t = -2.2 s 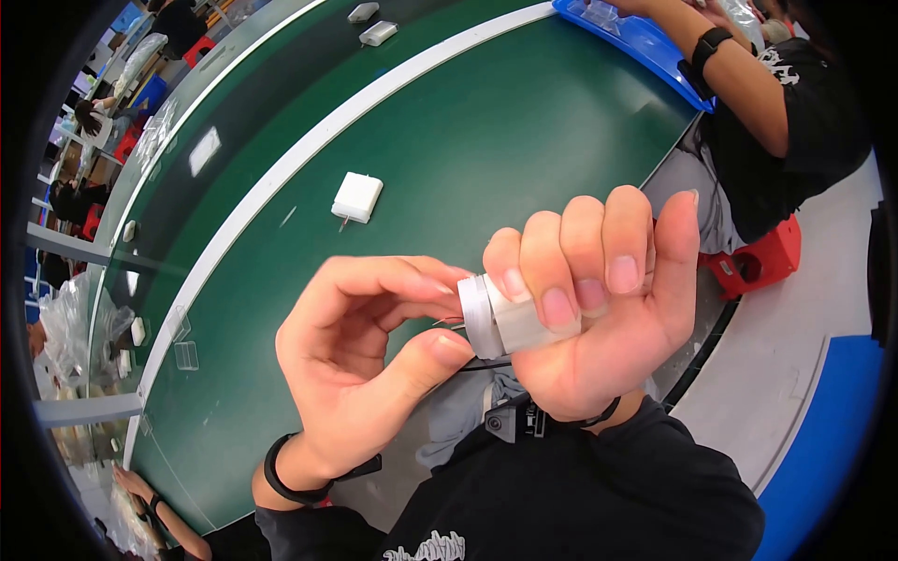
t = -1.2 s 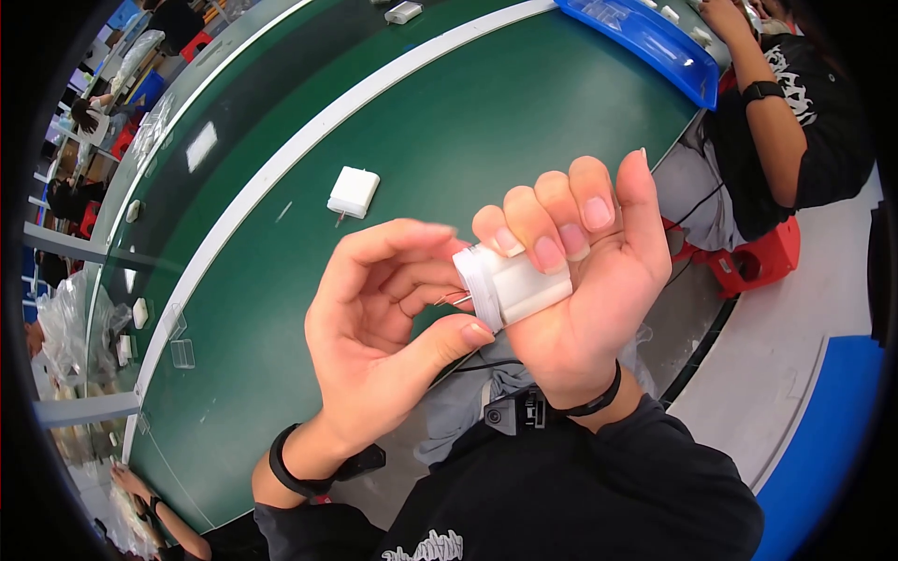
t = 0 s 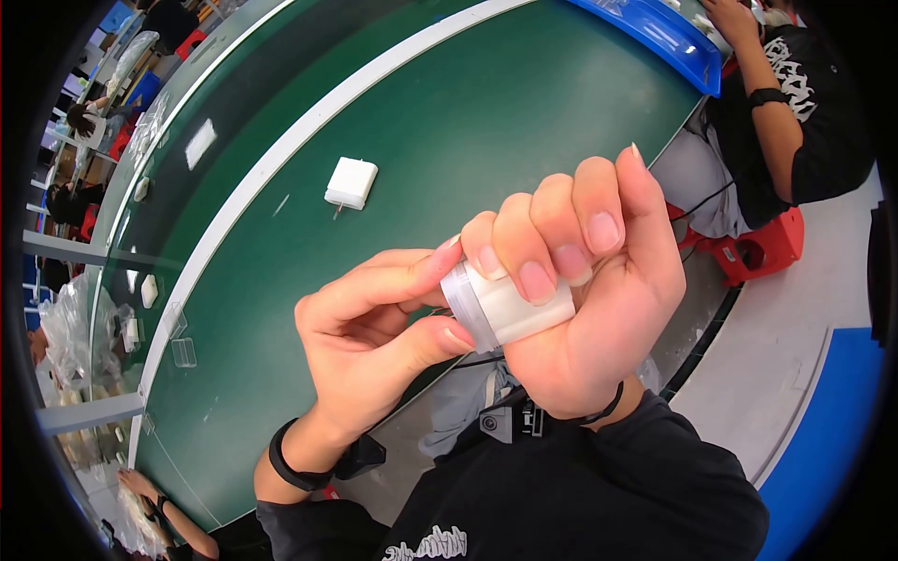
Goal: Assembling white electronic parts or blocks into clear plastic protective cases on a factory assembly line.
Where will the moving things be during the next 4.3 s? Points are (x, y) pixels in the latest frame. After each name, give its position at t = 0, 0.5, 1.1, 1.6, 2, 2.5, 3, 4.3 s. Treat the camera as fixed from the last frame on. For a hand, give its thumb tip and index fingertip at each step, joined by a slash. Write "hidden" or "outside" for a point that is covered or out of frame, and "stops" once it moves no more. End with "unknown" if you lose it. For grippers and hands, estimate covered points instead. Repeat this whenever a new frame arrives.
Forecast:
white block in clear case: (511, 303) (507, 316) (536, 298) (542, 317) (538, 299) (564, 293) (594, 201) (385, 192)
left hand: (466, 345)/(440, 247) (460, 337)/(449, 278) (474, 340)/(504, 322) (469, 329)/(454, 293) (478, 334)/(458, 295) (502, 358)/(474, 272) (461, 327)/(417, 229) (400, 232)/(404, 201)
right hand: (628, 151)/(618, 241) (647, 171)/(608, 285) (652, 168)/(613, 193) (679, 179)/(640, 263) (666, 173)/(629, 254) (671, 177)/(641, 269) (686, 298)/(623, 188) (479, 201)/(505, 169)

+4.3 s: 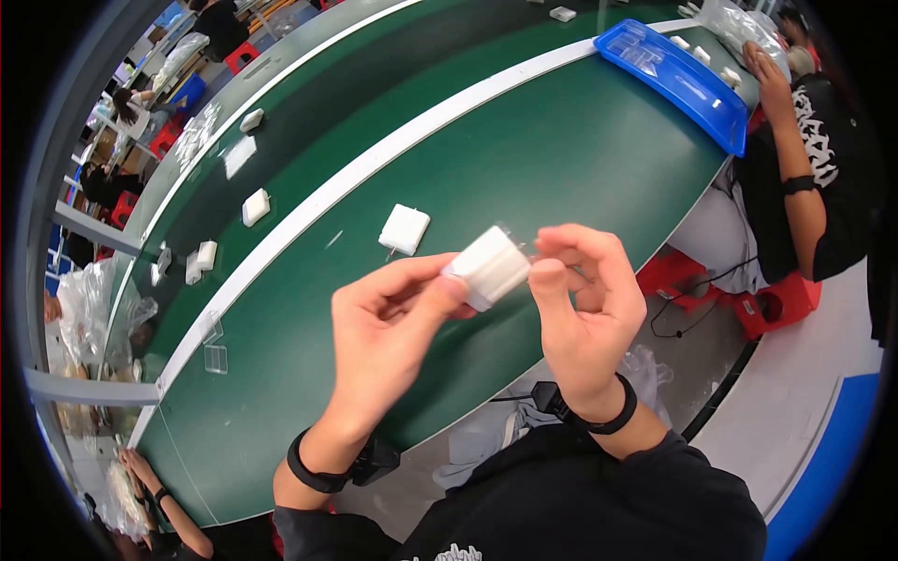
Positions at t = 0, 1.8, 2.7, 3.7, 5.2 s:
white block in clear case: (487, 268) (320, 108) stops
white block with wires: (206, 255) (206, 255) (258, 193) (484, 293) (523, 338)
clear plastic case: (212, 331) (197, 282) (534, 305) (507, 337) (456, 334)
left hand: (459, 282)/(462, 253) (207, 315)/(178, 289) (274, 197)/(255, 188) (471, 350)/(474, 314) (453, 361)/(422, 285)
right hand: (530, 262)/(553, 236) (758, 435)/(737, 438) (536, 334)/(520, 271) (495, 392)/(511, 284) (514, 351)/(535, 305)

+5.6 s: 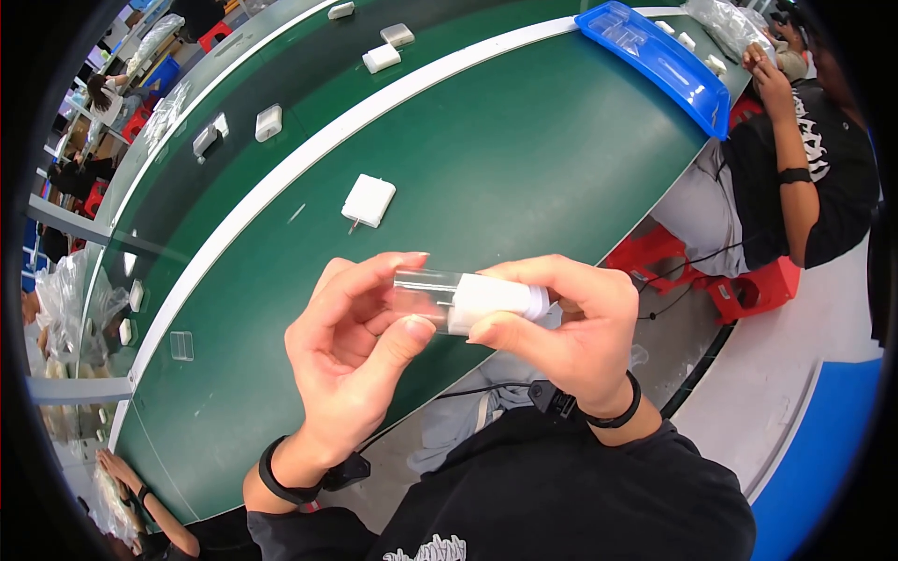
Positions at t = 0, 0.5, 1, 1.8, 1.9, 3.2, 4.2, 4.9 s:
white block with wires: (497, 303) (497, 308) (517, 327) (477, 341) (474, 341) (500, 361) (478, 435) (492, 381)
clear plastic case: (435, 300) (440, 311) (438, 341) (456, 343) (453, 343) (514, 361) (514, 422) (506, 381)
left hand: (428, 328)/(406, 254) (428, 344)/(422, 272) (474, 415)/(429, 379) (460, 403)/(427, 277) (454, 403)/(424, 273) (478, 377)/(483, 342) (507, 353)/(529, 355) (467, 391)/(468, 357)
right hand: (482, 321)/(491, 282) (491, 318)/(486, 287) (529, 389)/(543, 306) (506, 398)/(518, 282) (512, 400)/(527, 273) (715, 298)/(616, 400) (714, 453)/(583, 489) (703, 323)/(604, 399)

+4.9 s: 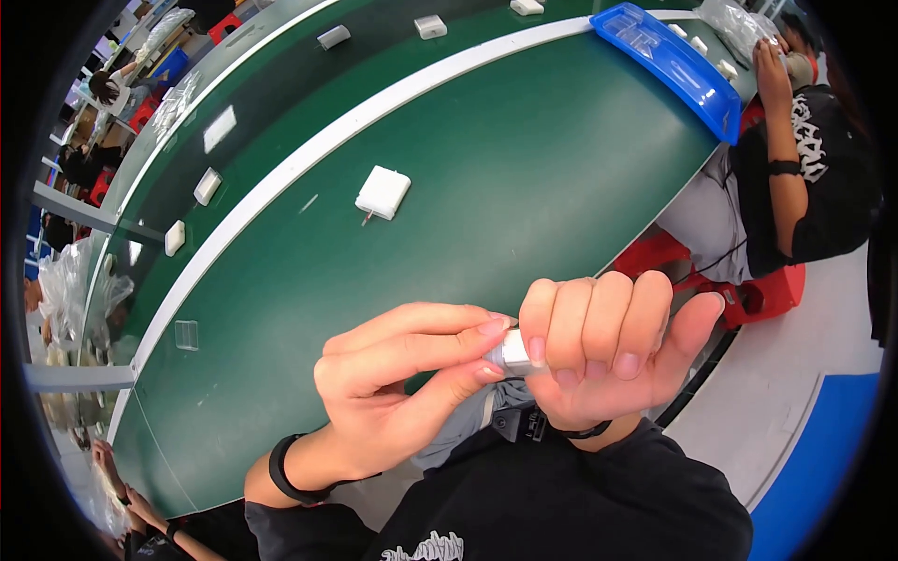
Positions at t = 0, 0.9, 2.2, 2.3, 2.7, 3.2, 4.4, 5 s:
white block with wires: (519, 351) (514, 327) (466, 370) (464, 359) (469, 385) (441, 388) (410, 382) (415, 369)
clear plastic case: (532, 352) (528, 328) (480, 376) (477, 364) (481, 389) (451, 390) (421, 384) (419, 368)
left hand: (489, 366)/(494, 329) (482, 349)/(475, 323) (388, 416)/(373, 395) (387, 423)/(369, 396) (387, 462)/(350, 415) (355, 475)/(311, 433) (306, 470)/(269, 410) (309, 449)/(298, 391)
right hand: (717, 298)/(629, 368) (671, 232)/(617, 303) (632, 399)/(484, 415) (623, 394)/(482, 409) (603, 419)/(482, 461) (527, 441)/(402, 471) (393, 538)/(371, 475) (322, 478)/(340, 438)

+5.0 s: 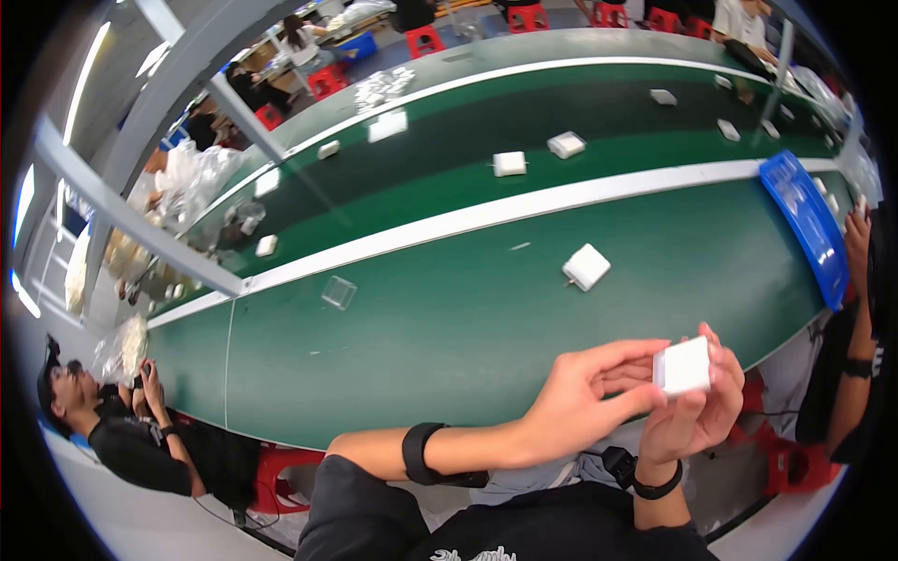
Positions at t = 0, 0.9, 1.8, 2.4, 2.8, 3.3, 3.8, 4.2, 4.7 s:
white block with wires: (683, 367) (442, 112) stops
clear plastic case: (688, 366) (442, 112) stops
white block with wires: (267, 245) (267, 245) (277, 252) (407, 283) (550, 375) (597, 349) (564, 359) (561, 370) (554, 363)
clear plastic case: (338, 292) (396, 304) (543, 393) (562, 383) (588, 371) (590, 347) (508, 347) stops
left hand: (655, 394)/(664, 338) (408, 328)/(392, 274) (306, 222)/(276, 232) (449, 290)/(442, 226) (522, 384)/(535, 330) (544, 379)/(544, 350) (495, 349)/(509, 312) (496, 355)/(510, 315) (501, 359)/(502, 316)
right hand: (695, 403)/(715, 366) (601, 372)/(596, 357) (551, 393)/(549, 372) (556, 381)/(553, 355) (599, 372)/(590, 343) (627, 362)/(638, 327) (556, 375)/(592, 344) (547, 385)/(579, 352) (544, 378)/(575, 343)

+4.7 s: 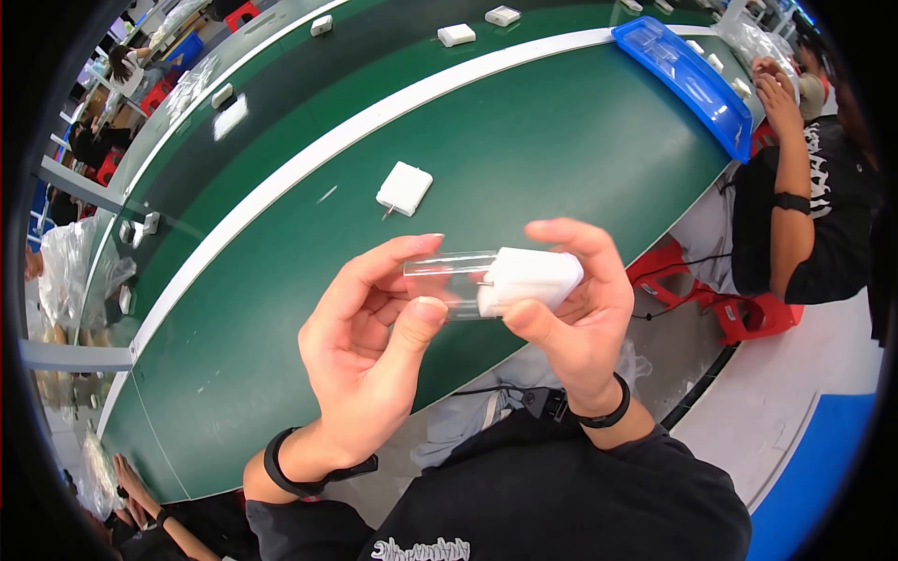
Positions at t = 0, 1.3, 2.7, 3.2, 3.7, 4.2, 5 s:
white block with wires: (530, 282) (527, 299) (444, 342) (423, 327) (519, 339) (488, 321) (526, 321)
clear plastic case: (452, 285) (456, 309) (519, 304) (512, 305) (529, 339) (497, 326) (528, 325)
left hand: (445, 303)/(420, 239) (448, 315)/(439, 263) (506, 329)/(503, 270) (481, 330)/(471, 264) (485, 361)/(492, 314) (470, 328)/(478, 286) (492, 349)/(486, 297)
right hand: (515, 306)/(537, 242) (523, 292)/(513, 262) (564, 342)/(543, 226) (633, 327)/(567, 222) (712, 277)/(652, 336) (716, 320)/(604, 355) (726, 276)/(649, 346)

